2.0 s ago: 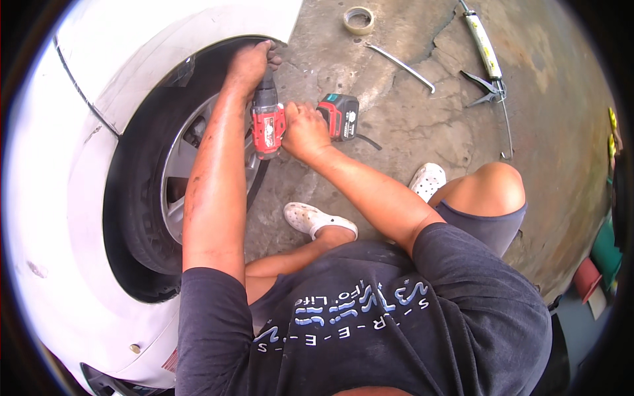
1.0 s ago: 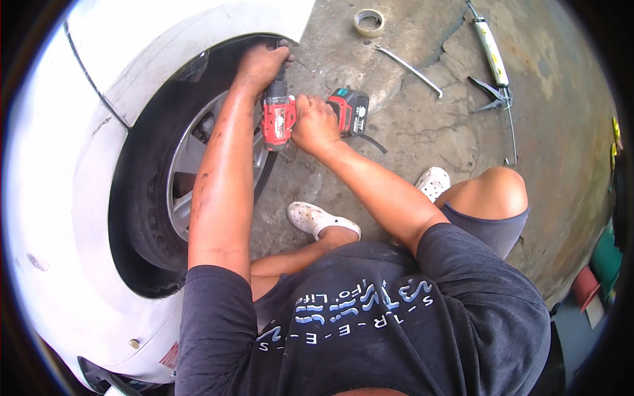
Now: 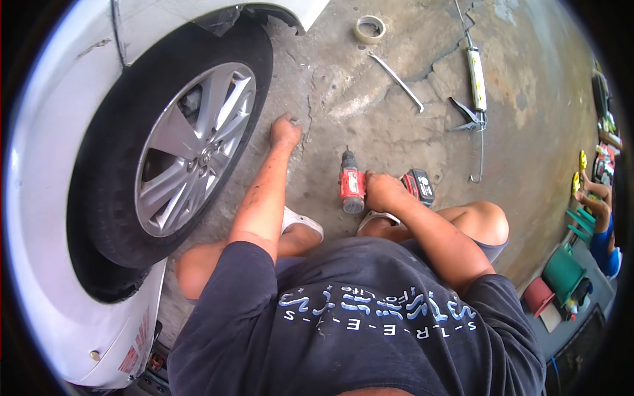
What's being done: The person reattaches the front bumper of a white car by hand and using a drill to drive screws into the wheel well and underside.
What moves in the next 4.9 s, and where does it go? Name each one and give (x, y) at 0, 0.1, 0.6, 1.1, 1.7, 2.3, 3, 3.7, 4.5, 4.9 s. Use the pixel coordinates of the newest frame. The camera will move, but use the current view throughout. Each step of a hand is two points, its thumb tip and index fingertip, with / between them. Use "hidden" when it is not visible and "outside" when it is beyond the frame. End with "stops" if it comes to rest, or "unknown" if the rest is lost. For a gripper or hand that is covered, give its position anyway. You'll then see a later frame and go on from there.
red and black cordless drill: (355, 185) (354, 187) (344, 179) (345, 145) (331, 142) (316, 135) (303, 124) (286, 121) (289, 118) (292, 123)
left hand: (300, 124)/(294, 117) (307, 131)/(301, 123) (311, 116)/(310, 118) (294, 50)/(303, 49) (270, 37)/(284, 36) (276, 16)/(289, 16) (294, 9)/(301, 17) (291, 10)/(288, 20) (293, 11)/(300, 19) (285, 10)/(299, 19)
right hand: (371, 190)/(372, 178) (372, 191)/(372, 180) (364, 181)/(362, 168) (343, 140)/(349, 122) (332, 134)/(334, 116) (314, 133)/(324, 114) (302, 126)/(313, 107) (283, 121)/(296, 103) (293, 113)/(304, 97) (304, 112)/(306, 98)

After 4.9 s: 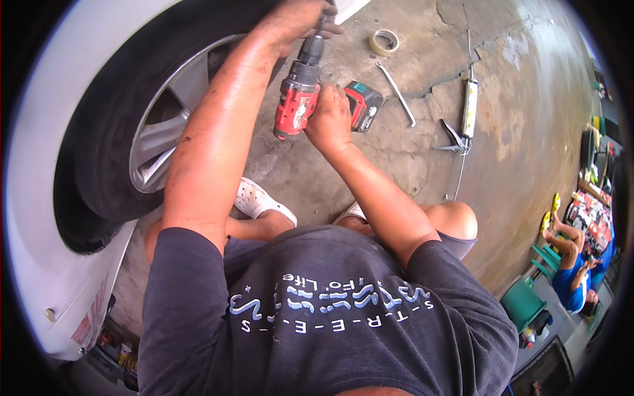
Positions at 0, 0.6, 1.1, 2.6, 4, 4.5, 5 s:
red and black cordless drill: (298, 107) (291, 102) (276, 95) (329, 174) (379, 157) (376, 150) (388, 160)
left hand: (327, 3)/(335, 14) (321, 2)/(329, 9) (326, 4)/(329, 12) (324, 83)/(318, 76) (351, 2)/outside (341, 12)/outside (359, 4)/outside
right hand: (311, 100)/(318, 87) (303, 95)/(314, 85) (281, 91)/(299, 85) (338, 188)/(344, 174) (359, 149)/(362, 135) (352, 149)/(359, 127) (358, 145)/(361, 126)

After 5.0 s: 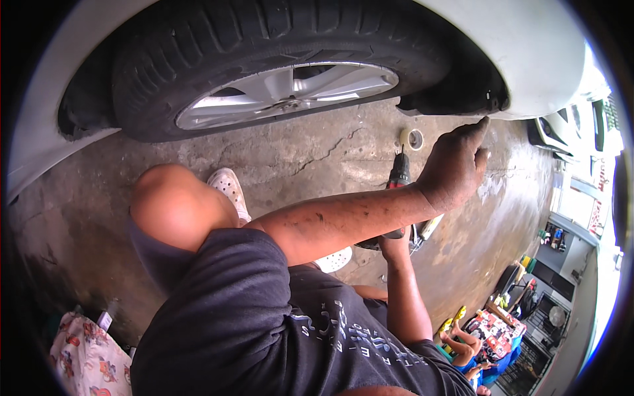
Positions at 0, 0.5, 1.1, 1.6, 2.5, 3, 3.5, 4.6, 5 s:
red and black cordless drill: (392, 234) (393, 222) (398, 210) (399, 207) (404, 203) (404, 200) (393, 197) (368, 156) (367, 151)
left hand: (485, 149)/(484, 119) (472, 115)/(470, 97) (480, 104)/(476, 100) (477, 101)/(468, 96) (485, 104)/(483, 103) (483, 107)/(486, 101) (484, 105)/(483, 88) (459, 71)/(461, 69) (460, 71)/(460, 67)
right hand: (376, 211)/(384, 198) (376, 210)/(385, 200) (376, 210)/(386, 202) (376, 211)/(388, 204) (381, 205)/(388, 203) (380, 204)/(392, 188) (396, 186)/(386, 182) (383, 164)/(401, 150) (381, 161)/(403, 145)

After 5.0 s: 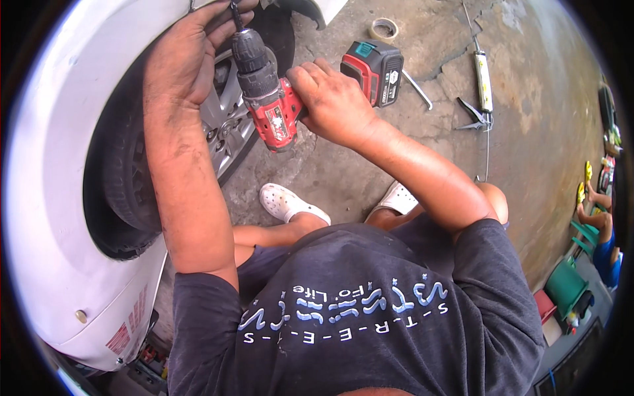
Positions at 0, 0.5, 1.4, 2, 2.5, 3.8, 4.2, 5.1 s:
red and black cordless drill: (276, 112) (275, 112) (276, 106) (284, 88) (327, 76) (328, 73) (327, 71) (282, 85)
left hand: (216, 3)/outside (215, 2)/outside (242, 3)/(257, 0) outside outside outside outside outside
right hand: (307, 100)/(297, 75) (307, 97)/(294, 74) (293, 98)/(286, 74) (278, 94)/(278, 72) (270, 93)/(274, 71) (270, 91)/(273, 70) (269, 88)/(271, 67) (280, 90)/(283, 68)

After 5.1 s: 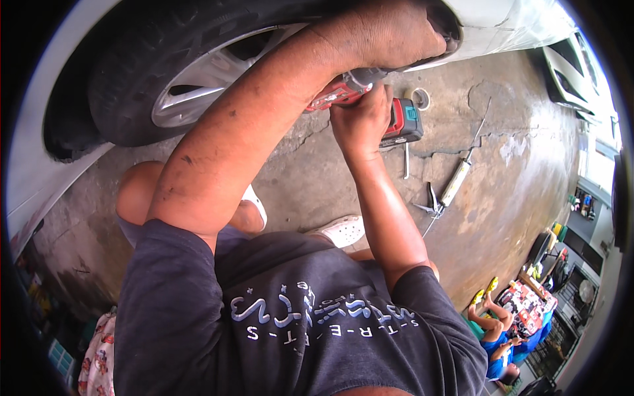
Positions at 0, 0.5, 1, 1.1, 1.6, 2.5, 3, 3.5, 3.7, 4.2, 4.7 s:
red and black cordless drill: (347, 91) (345, 90) (348, 91) (348, 91) (351, 87) (394, 107) (395, 110) (397, 108) (398, 108) (394, 100) (397, 101)
left hand: (445, 26)/(433, 17) (454, 46)/(453, 32) (436, 48)/(444, 39) (437, 45)/(445, 34) (438, 43)/(443, 33) (437, 43)/(438, 27) (442, 42)/(441, 15) (440, 35)/(442, 10) (441, 37)/(442, 14) (445, 36)/(446, 11) (452, 42)/(448, 13)
right hand: (339, 92)/(363, 81) (340, 89)/(366, 78) (337, 87)/(362, 78) (335, 87)/(360, 76) (330, 81)/(354, 64) (331, 73)/(351, 61) (334, 78)/(359, 63) (335, 78)/(360, 63) (335, 77)/(359, 62) (331, 68)/(345, 62) (332, 70)/(349, 61)

